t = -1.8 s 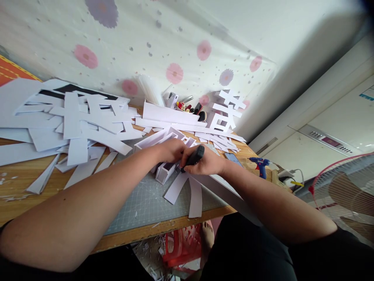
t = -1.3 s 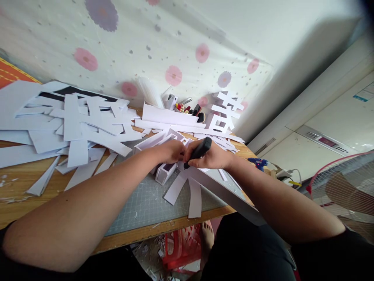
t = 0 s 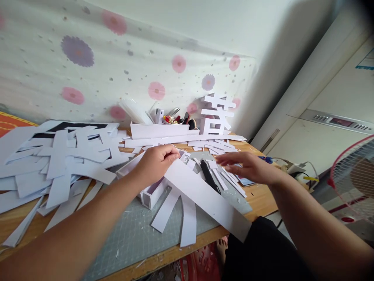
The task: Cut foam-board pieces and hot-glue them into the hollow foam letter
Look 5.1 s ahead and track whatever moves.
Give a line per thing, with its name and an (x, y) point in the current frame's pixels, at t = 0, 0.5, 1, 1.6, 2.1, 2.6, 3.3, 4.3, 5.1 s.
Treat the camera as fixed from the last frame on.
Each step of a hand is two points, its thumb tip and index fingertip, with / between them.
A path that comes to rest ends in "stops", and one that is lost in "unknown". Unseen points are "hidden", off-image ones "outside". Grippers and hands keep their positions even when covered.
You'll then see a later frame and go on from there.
long white foam-board strip: (206, 197) (206, 187) (206, 187) (206, 183) (212, 174) (232, 158) (199, 134) (216, 143) (211, 139)
small white foam-board piece: hidden hidden hidden hidden (184, 164) (186, 170) (168, 151) (180, 159) (175, 155)
left hand: (179, 154)/(178, 161) (182, 150)/(178, 163) (182, 150)/(173, 166) (183, 149)/(181, 161) (189, 167)/(189, 166) (196, 167)/(193, 169) (177, 151)/(172, 152) (186, 161)/(180, 167) (182, 157)/(176, 165)
right hand: (222, 170)/(213, 162) (206, 181)/(210, 189) (208, 184)/(214, 191) (207, 182)/(215, 189) (217, 178)/(216, 180) (224, 164)/(219, 163) (211, 176)/(206, 164) (204, 182)/(196, 163) (204, 184)/(195, 167)

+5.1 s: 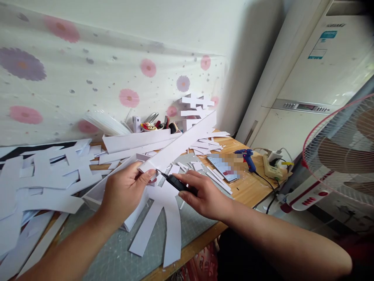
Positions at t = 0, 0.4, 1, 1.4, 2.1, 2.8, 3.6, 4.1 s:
black utility knife: (178, 184) (187, 182) hidden hidden (185, 179) (185, 179) (194, 178) (196, 169)
long white foam-board strip: (180, 145) (168, 129) (208, 155) (183, 154) (192, 148) (189, 162) (189, 158) (189, 158)
small white foam-board piece: (147, 169) (132, 158) (164, 187) (148, 182) (146, 181) (162, 185) (160, 179) (156, 174)
small white foam-board piece: hidden hidden hidden (154, 180) (151, 179) (164, 183) (164, 177) (160, 172)
left hand: (153, 169)/(150, 179) (142, 158)/(140, 159) (170, 184)/(174, 180) (156, 180)/(162, 171) (153, 183)/(159, 180) (167, 189)/(160, 193) (162, 173)/(158, 181) (162, 177)/(159, 180)
right hand: (180, 194)/(170, 177) (186, 190)/(178, 179) (206, 160)/(196, 162) (188, 150)/(180, 151) (190, 147)/(187, 152) (187, 152)/(188, 149) (195, 183)/(197, 174) (202, 179)/(195, 173)

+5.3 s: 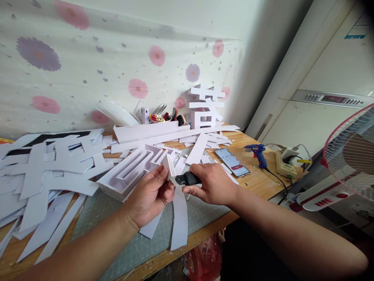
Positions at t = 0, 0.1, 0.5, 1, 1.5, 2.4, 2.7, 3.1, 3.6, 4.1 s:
black utility knife: (189, 180) (189, 179) (190, 181) (191, 181) (197, 172) (193, 185) (195, 180) (205, 161) (195, 182) (196, 181)
small white foam-board piece: (168, 168) (168, 168) (170, 168) (171, 171) (173, 174) (174, 177) (176, 180) (179, 186) (176, 181) (177, 184)
small white foam-board piece: (171, 166) (171, 166) (173, 167) (174, 169) (176, 173) (178, 176) (179, 180) (183, 186) (180, 181) (180, 184)
left hand: (172, 170)/(170, 175) (173, 170)/(171, 176) (174, 173)/(173, 177) (173, 176)/(173, 180) (176, 177)/(175, 183) (177, 180)/(179, 182) (179, 182)/(182, 187) (182, 187)/(184, 190) (179, 183)/(182, 187) (178, 185)/(182, 189)
right hand: (181, 192)/(194, 181) (181, 193)/(194, 181) (183, 194)/(195, 182) (183, 196)/(194, 181) (190, 182)/(198, 176) (186, 201)/(197, 184) (187, 195)/(198, 180) (196, 165)/(204, 167) (188, 196)/(199, 182) (188, 195)/(199, 180)

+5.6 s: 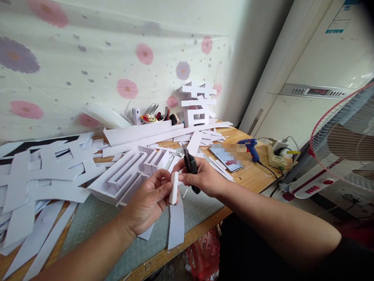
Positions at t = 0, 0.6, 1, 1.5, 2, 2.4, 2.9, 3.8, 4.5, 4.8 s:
black utility knife: (191, 167) (187, 168) (185, 169) (201, 155) (207, 165) (211, 171) stops
small white foam-board piece: (173, 188) (172, 184) (176, 185) (173, 184) (171, 182) (168, 179) (166, 180) hidden hidden hidden
small white foam-board piece: (176, 188) (175, 184) (179, 185) (175, 182) (174, 181) (171, 177) (179, 167) (153, 176) stops
left hand: (175, 183)/(171, 180) (175, 178)/(173, 177) (179, 184)/(181, 178) (179, 189)/(178, 176) (178, 189)/(176, 178) (174, 180)/(171, 170) (171, 180)/(173, 172) (144, 176)/(153, 178) stops
right hand: (175, 181)/(177, 173) (171, 184)/(172, 173) (171, 184)/(178, 176) (193, 165)/(197, 161) (181, 190)/(178, 173) (170, 198)/(166, 168) (186, 167)/(182, 168) (157, 180)/(161, 183) (154, 181)/(159, 183) (154, 181)/(157, 184)

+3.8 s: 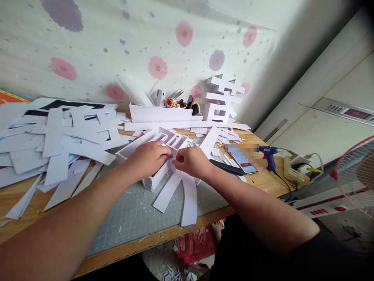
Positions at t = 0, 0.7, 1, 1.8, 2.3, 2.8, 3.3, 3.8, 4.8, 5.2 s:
black utility knife: (226, 167) (226, 167) (226, 167) (226, 167) (226, 167) (213, 162) (220, 170) (218, 167) (206, 177) (206, 181)
small white foam-board piece: hidden hidden hidden (185, 160) (180, 173) (179, 169) (180, 169) (178, 169) (181, 173) (181, 173)
small white foam-board piece: (174, 157) (173, 157) (173, 157) (190, 162) (193, 170) (191, 166) (194, 165) (196, 165) (193, 171) (194, 172)
left hand: (166, 155)/(172, 159) (167, 157)/(173, 160) (167, 157)/(173, 159) (189, 161)/(185, 153) (200, 181)/(187, 164) (197, 175)/(188, 153) (200, 175)/(188, 151) (195, 173)/(189, 158) (199, 182)/(190, 161) (200, 183)/(191, 163)
right hand: (176, 161)/(179, 165) (173, 162)/(176, 165) (173, 162)/(175, 165) (197, 169)/(197, 171) (203, 180)/(203, 178) (209, 164)/(208, 157) (203, 167)/(199, 155) (200, 173)/(205, 172) (202, 182)/(196, 177) (203, 185)/(197, 182)

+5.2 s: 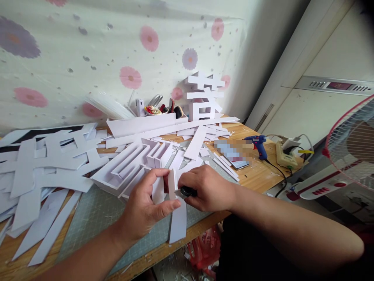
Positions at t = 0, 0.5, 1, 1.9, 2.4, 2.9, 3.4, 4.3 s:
black utility knife: (188, 191) (187, 188) (187, 181) (188, 181) (188, 185) (188, 189) (188, 180) (194, 173)
small white foam-board piece: (172, 185) (173, 187) (176, 191) (175, 188) (175, 191) (175, 192) (176, 194) (173, 175)
left hand: (178, 197)/(170, 175) (178, 200)/(170, 175) (181, 205)/(172, 178) (180, 201)/(172, 178) (181, 204)/(174, 180) (182, 207)/(174, 181) (181, 208)/(174, 181) (176, 187)/(168, 170)
right hand: (185, 196)/(178, 194) (183, 191)/(179, 188) (184, 185)/(182, 181) (184, 185)/(182, 183) (186, 189)/(182, 185) (183, 191)/(182, 188) (186, 184)/(184, 182) (179, 183)/(184, 182)

